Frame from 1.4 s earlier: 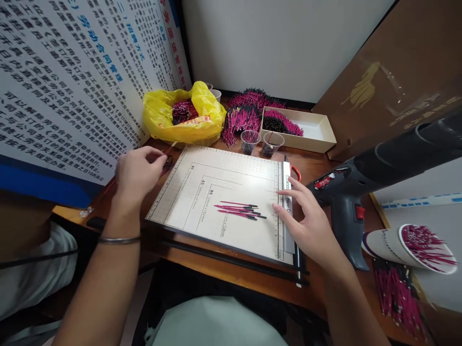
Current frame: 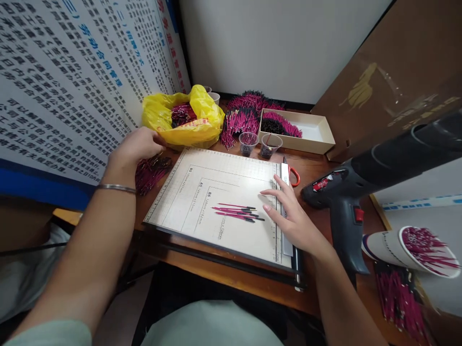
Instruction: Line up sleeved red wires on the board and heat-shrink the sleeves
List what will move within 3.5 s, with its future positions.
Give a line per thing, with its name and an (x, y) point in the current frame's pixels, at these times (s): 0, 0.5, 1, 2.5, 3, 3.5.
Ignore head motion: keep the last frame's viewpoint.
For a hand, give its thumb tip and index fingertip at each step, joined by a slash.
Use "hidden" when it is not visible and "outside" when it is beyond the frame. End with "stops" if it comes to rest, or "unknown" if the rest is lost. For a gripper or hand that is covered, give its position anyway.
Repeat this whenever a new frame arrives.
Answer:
left hand: (163, 151)/(165, 150) (168, 159)/(168, 156) (166, 155)/(166, 153) (154, 139)/(155, 139) (159, 144)/(159, 146) (167, 149)/(169, 148)
right hand: (261, 205)/(258, 197) (250, 189)/(251, 175) (168, 158)/(169, 157) (162, 156)/(165, 149) (168, 148)/(173, 141) unknown

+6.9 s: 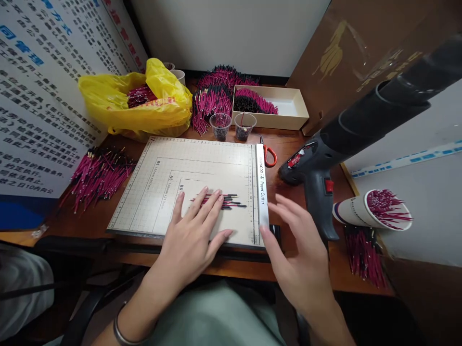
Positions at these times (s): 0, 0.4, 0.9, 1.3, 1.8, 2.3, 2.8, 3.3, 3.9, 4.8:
bunch of red wires with black sleeves: (222, 201) (236, 202) (237, 204) (237, 205) (240, 205) (250, 207) (234, 205) (234, 206) (237, 206) (237, 206)
left hand: (229, 227)/(226, 197) (256, 233)/(248, 199) (239, 230)/(241, 198) (252, 234)/(248, 202) (236, 203)/(235, 207) (246, 202)/(244, 206) (215, 202)/(216, 205) (223, 203)/(227, 198) (231, 214)/(233, 219) (233, 224)/(237, 229)
right hand: (265, 230)/(267, 210) (262, 212)/(257, 202) unknown

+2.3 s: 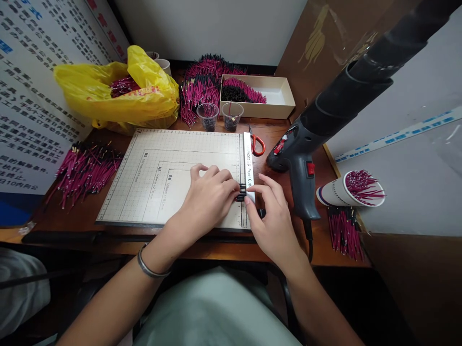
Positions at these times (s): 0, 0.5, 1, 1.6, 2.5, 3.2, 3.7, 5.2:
bunch of red wires with black sleeves: (238, 192) (223, 192) stops
left hand: (234, 187)/(232, 193) (204, 189)/(205, 192) (211, 189)/(215, 185) (218, 198)/(220, 203) (219, 207)/(225, 212) (202, 184)/(205, 188) (211, 184)/(210, 191) (191, 204)/(197, 196)
right hand: (249, 197)/(245, 191) (237, 193)/(233, 194) (236, 191)/(233, 197) (233, 200)/(233, 202) (236, 208)/(229, 209) (237, 192)/(233, 194) (243, 188)/(238, 192) (240, 187)/(239, 174)

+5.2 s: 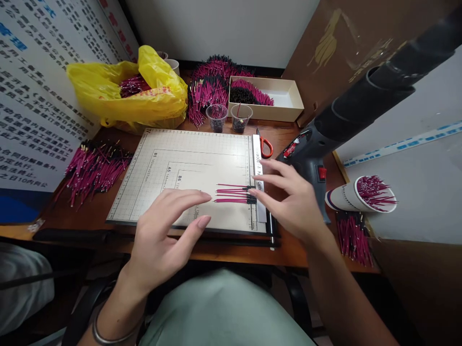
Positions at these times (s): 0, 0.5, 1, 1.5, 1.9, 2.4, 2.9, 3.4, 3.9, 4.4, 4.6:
single red wire with black sleeve: hidden hidden hidden hidden hidden hidden hidden hidden hidden (247, 212) (249, 224)
left hand: (205, 207)/(211, 199) (216, 189)/(217, 189) (224, 184)/(225, 184) (260, 225)/(249, 187) (258, 231)/(246, 194) (253, 233)/(243, 198) (253, 228)/(243, 195) (250, 228)/(244, 195) (249, 223)/(244, 191) (240, 212)/(243, 212) (238, 218)/(246, 223)
right hand: (251, 190)/(251, 178) (251, 185)/(247, 186) (249, 186)/(245, 190) (260, 184)/(253, 184) (255, 198)/(251, 183) (257, 202)/(251, 183) (252, 194)/(246, 177) (252, 194)/(248, 195) (253, 194)/(251, 199) (252, 216)/(248, 210) (251, 226)/(252, 227)

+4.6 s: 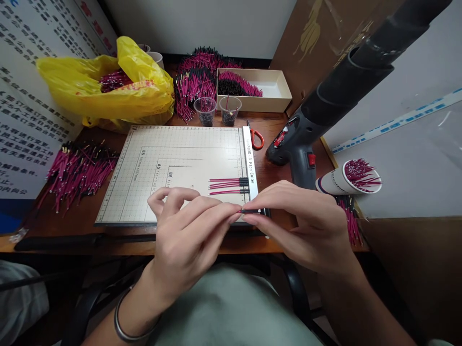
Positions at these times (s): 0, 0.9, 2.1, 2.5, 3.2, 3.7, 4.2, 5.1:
bunch of red wires with black sleeves: (229, 185) (229, 185) (231, 183) (228, 183) (229, 181) (213, 177) (215, 171) (210, 167)
single red wire with black sleeve: (241, 211) (228, 197) hidden hidden hidden hidden hidden hidden
left hand: (229, 207)/(238, 211) (221, 204)/(225, 185) (239, 213)/(238, 186) (247, 216)/(241, 187) (243, 206)/(237, 179) (228, 202)/(222, 174) (219, 192)/(216, 166) (208, 171)/(209, 175)
right hand: (243, 213)/(244, 213) (238, 197)/(235, 199) (244, 186)/(238, 173) (247, 183)/(238, 172) (246, 174)/(239, 171) (262, 187)/(258, 181) (232, 195)/(234, 173) (224, 199)/(231, 175)

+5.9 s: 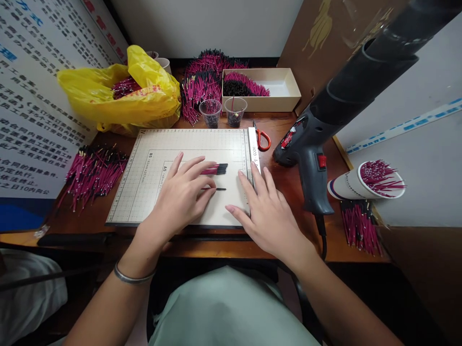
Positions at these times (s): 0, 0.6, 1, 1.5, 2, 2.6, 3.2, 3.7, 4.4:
single red wire with black sleeve: (216, 189) (217, 194) (217, 192) (217, 192) (214, 198) (215, 204) (215, 205) (215, 208) (216, 209)
left hand: (213, 185)/(213, 191) (214, 191)/(215, 195) (214, 190)/(215, 193) (214, 190)/(215, 194) (211, 196)/(212, 198) (211, 201)/(212, 205) (212, 204)/(211, 206) (212, 205)/(212, 208) (214, 207)/(213, 208)
right hand: (223, 206)/(236, 173) (223, 214)/(232, 179) (220, 219)/(220, 190) (223, 214)/(230, 188) (229, 229)/(227, 200) (230, 237)/(226, 206) (229, 239)/(227, 207) (229, 242)/(226, 209) (226, 248)/(226, 211)

